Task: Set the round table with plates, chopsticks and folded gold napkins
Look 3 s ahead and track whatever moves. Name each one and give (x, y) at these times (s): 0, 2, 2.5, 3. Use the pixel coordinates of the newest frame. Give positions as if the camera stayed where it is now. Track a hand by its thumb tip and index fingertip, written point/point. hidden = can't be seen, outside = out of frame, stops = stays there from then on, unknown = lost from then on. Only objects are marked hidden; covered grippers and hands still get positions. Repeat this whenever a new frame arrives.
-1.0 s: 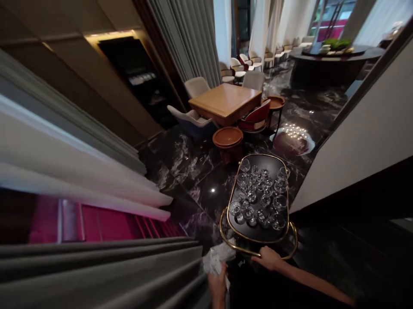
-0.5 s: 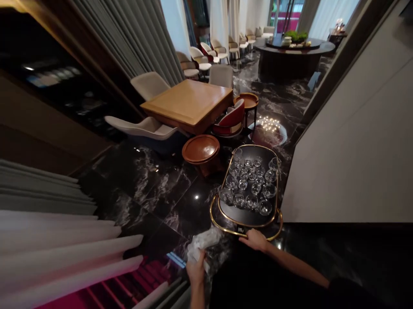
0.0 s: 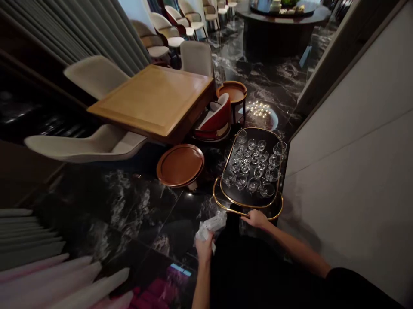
gold-framed serving cart with glasses: (254, 167) (281, 47) (285, 36) (288, 28)
clear plastic bag of white items: (214, 223) (256, 51) (250, 39) (250, 25)
bunch of white paper sleeves: (205, 237) (252, 52) (247, 38) (247, 24)
left hand: (213, 230)/(210, 234) (254, 49)/(252, 53) (249, 36)/(247, 41) (248, 22)/(246, 25)
right hand: (242, 217)/(249, 221) (268, 59)/(271, 63) (272, 46)/(273, 50) (272, 35)/(273, 40)

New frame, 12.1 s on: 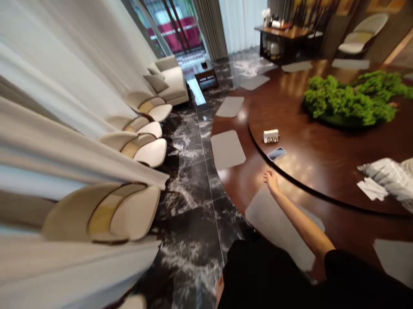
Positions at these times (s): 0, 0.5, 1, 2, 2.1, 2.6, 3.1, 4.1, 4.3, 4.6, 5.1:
smartphone in a white case: (277, 154) (263, 162) (249, 170) (240, 173) (239, 172) (235, 170) (235, 170) (237, 177) stops

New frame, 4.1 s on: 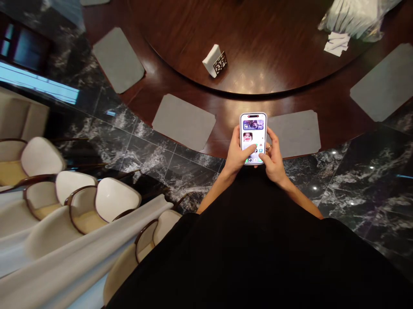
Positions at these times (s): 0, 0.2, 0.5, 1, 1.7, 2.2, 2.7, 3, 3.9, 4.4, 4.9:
left hand: (258, 145)/(249, 123) (249, 137)/(250, 122) (246, 136)/(250, 120) (248, 134)/(251, 120) (250, 139)/(250, 118) (248, 141)/(239, 113) (249, 141)/(241, 113) (249, 142)/(242, 114) (258, 153)/(241, 115) stops
right hand: (255, 155)/(268, 125) (256, 156)/(270, 125) (255, 157)/(270, 125) (256, 155)/(270, 124) (259, 150)/(270, 123) (252, 158)/(271, 122) (255, 156)/(272, 122) (255, 154)/(272, 121) (258, 156)/(274, 123) stops

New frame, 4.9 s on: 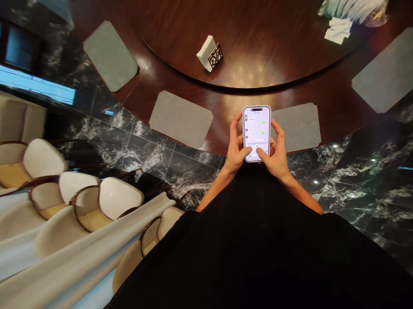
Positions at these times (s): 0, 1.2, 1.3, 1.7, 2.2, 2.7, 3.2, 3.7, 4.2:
right hand: (250, 153)/(273, 116) (257, 154)/(272, 120) (257, 154)/(271, 119) (256, 156)/(272, 119) (254, 154)/(274, 115) (258, 152)/(272, 117) (248, 160)/(260, 113) (258, 149)/(274, 117) (258, 154)/(274, 118)

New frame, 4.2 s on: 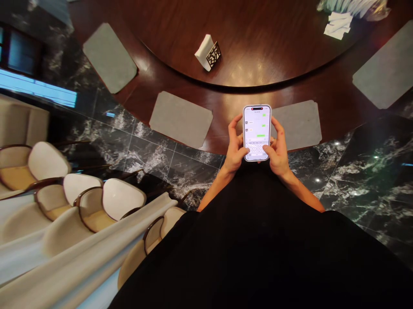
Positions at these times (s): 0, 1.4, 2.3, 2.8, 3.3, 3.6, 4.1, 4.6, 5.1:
left hand: (254, 147)/(237, 111) (255, 152)/(239, 114) (258, 150)/(237, 113) (260, 153)/(239, 112) (256, 153)/(238, 115) (255, 154)/(239, 116) (256, 152)/(239, 116) (258, 156)/(238, 116) (257, 155)/(238, 116)

